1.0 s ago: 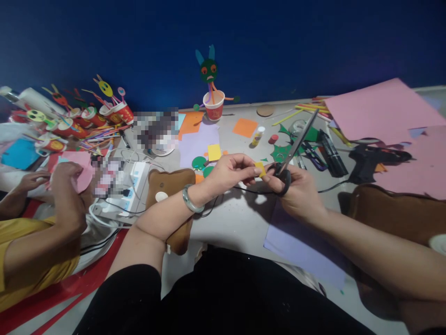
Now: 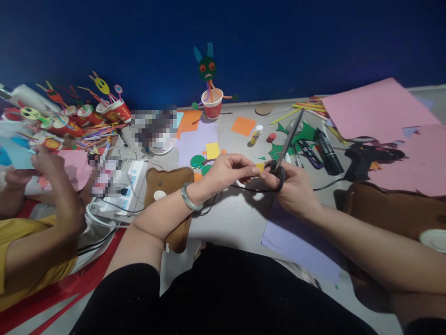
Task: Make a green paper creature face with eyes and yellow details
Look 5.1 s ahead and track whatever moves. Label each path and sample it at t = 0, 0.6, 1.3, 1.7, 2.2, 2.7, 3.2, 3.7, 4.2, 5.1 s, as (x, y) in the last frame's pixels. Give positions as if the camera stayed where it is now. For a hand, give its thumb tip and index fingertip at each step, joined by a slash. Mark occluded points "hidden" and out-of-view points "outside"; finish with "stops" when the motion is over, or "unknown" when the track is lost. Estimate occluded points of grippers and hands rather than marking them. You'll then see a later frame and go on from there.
black-handled scissors: (282, 159) (284, 155) (285, 157) (270, 165) (258, 173) stops
small yellow paper piece: (259, 167) (253, 165) (259, 173) (249, 154) (250, 154) (250, 155) (250, 154) (248, 154) (248, 153) (244, 152)
left hand: (271, 167)/(255, 172) (266, 162)/(249, 166) (275, 178)/(255, 176) (258, 149)/(245, 158) (256, 151)/(247, 157) (259, 150)/(246, 157) (257, 150)/(246, 158) (256, 150)/(246, 157) (256, 149)/(245, 155) (255, 148)/(243, 156)
right hand: (253, 175)/(263, 176) (253, 170)/(262, 174) (254, 171)/(267, 175) (247, 181)/(260, 180) (246, 194)/(258, 190) (249, 189)/(258, 189) (246, 189)/(257, 189) (247, 187)/(258, 190) (252, 186)/(259, 190) (252, 184)/(262, 189)

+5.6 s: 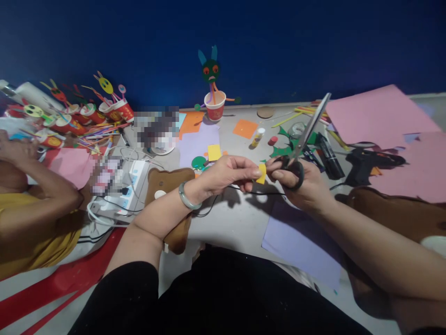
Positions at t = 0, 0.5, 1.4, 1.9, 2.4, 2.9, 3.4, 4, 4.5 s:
black-handled scissors: (296, 154) (288, 180) (270, 166) (267, 165) (269, 163) (270, 161) (271, 161) (261, 173) (260, 173)
small yellow paper piece: (261, 173) (263, 205) (261, 180) (257, 179) (257, 175) (260, 170) (259, 169) (254, 159) (254, 160)
left hand: (271, 171)/(258, 175) (276, 210)/(257, 208) (266, 183)/(253, 177) (250, 181)/(251, 183) (253, 179)/(252, 182) (265, 172)/(255, 173) (266, 169)/(254, 170) (263, 158)/(250, 160) (262, 158)/(249, 161)
right hand: (267, 173)/(270, 175) (263, 207)/(268, 200) (254, 183)/(266, 182) (253, 181)/(264, 181) (253, 179)/(266, 181) (252, 178)/(267, 180) (252, 179)/(265, 180) (252, 192)/(260, 190) (251, 189)/(261, 191)

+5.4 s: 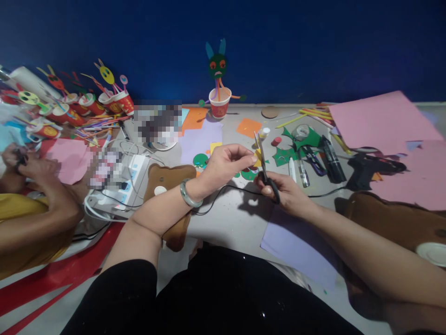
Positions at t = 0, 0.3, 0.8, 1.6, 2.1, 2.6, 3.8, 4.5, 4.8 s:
black-handled scissors: (265, 173) (265, 173) (265, 172) (269, 169) (279, 166) (269, 174) (268, 174) (293, 158) (292, 175)
small yellow paper piece: (258, 160) (257, 160) (256, 159) (253, 159) (253, 159) (253, 165) (253, 164) (261, 166) (270, 196)
left hand: (270, 159)/(252, 160) (269, 158)/(252, 159) (266, 158)/(251, 160) (259, 158)/(247, 159) (256, 158)/(246, 159) (260, 163)/(247, 163) (256, 163)/(248, 162) (271, 167)/(256, 168) (283, 200)/(266, 195)
right hand: (255, 187)/(263, 190) (253, 186)/(262, 190) (253, 186)/(265, 190) (257, 186)/(275, 187) (267, 180)/(279, 182) (265, 190)/(275, 191) (266, 191)/(274, 192) (276, 173)/(277, 177) (271, 198)/(268, 192)

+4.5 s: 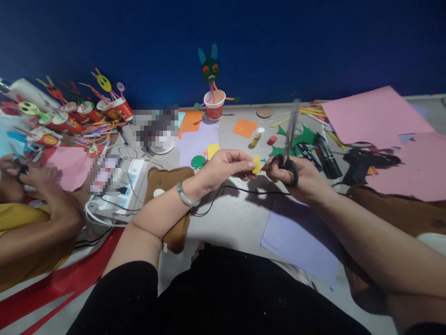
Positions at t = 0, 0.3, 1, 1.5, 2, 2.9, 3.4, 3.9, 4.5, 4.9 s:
black-handled scissors: (287, 156) (288, 173) (276, 161) (280, 158) (262, 172) (262, 173) (262, 173) (261, 172) (276, 158) (272, 162)
small yellow paper piece: (256, 166) (266, 194) (262, 179) (261, 175) (253, 161) (251, 160) (251, 160) (250, 159) (255, 161) (260, 167)
left hand: (265, 166)/(251, 167) (278, 198)/(262, 194) (269, 180)/(258, 179) (268, 176)/(255, 176) (260, 155)/(247, 160) (259, 156)/(247, 160) (258, 155)/(246, 160) (258, 155)/(245, 160) (259, 157)/(250, 159) (268, 165)/(257, 168)
right hand: (270, 172)/(273, 175) (267, 196)/(265, 190) (259, 178)/(272, 179) (261, 174)/(271, 175) (259, 190)/(263, 189) (255, 190)/(265, 191) (253, 188)/(266, 190) (255, 186)/(265, 190) (260, 168)/(263, 176) (252, 174)/(264, 178)

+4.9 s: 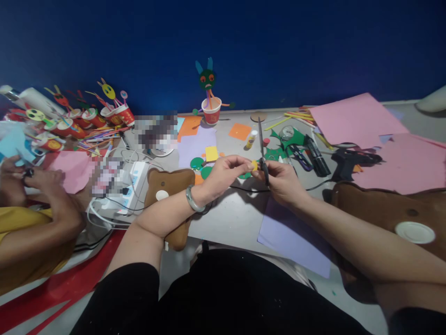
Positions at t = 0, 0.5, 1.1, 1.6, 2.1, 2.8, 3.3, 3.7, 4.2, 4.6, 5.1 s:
black-handled scissors: (263, 160) (261, 160) (237, 210) (237, 213) stops
small yellow paper piece: (254, 166) (253, 166) (229, 145) (236, 152) (246, 165) (252, 169) (252, 167) (251, 166) (249, 162) (231, 148) (230, 150)
left hand: (260, 164)/(251, 167) (261, 168)/(252, 169) (230, 143)/(227, 145) (239, 149)/(234, 152) (254, 164)/(244, 167) (254, 176)/(251, 177) (262, 175)/(247, 178) (264, 174)/(248, 176) (256, 164)/(247, 171) (234, 153)/(227, 157) (232, 154)/(226, 156)
right hand: (247, 172)/(259, 176) (247, 170)/(257, 177) (247, 211)/(253, 210) (246, 217)/(247, 211) (245, 172)/(254, 173) (249, 165)/(257, 172) (249, 167)/(257, 170) (249, 168)/(258, 172) (250, 165)/(259, 170) (251, 165)/(264, 166) (250, 166)/(263, 162)

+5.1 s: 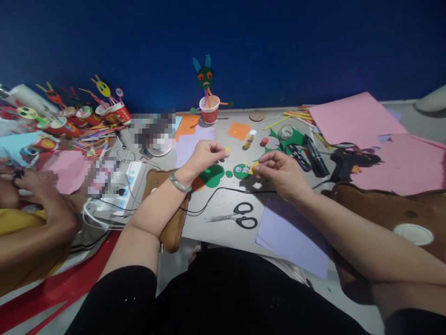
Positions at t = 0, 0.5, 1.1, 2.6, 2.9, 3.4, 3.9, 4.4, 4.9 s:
small yellow paper piece: (228, 150) (237, 153) (241, 157) (249, 169) (232, 157) (220, 156) (207, 159) (206, 165) (204, 171)
small yellow paper cutout: (253, 167) (253, 168) (250, 173) (252, 170) (245, 175) stops
left hand: (230, 154)/(224, 155) (240, 157)/(235, 160) (244, 163)/(236, 163) (254, 174)/(245, 176) (228, 161)/(226, 165) (212, 158)/(213, 162) (199, 155)/(200, 159) (215, 168)/(212, 167) (232, 194)/(236, 178)
right hand: (248, 166)/(262, 162) (247, 166)/(255, 163) (244, 175)/(250, 174) (248, 167)/(256, 175) (252, 165)/(255, 170) (253, 174)/(251, 175) (250, 176)/(249, 176) (256, 173)/(251, 174) (257, 181)/(249, 176)

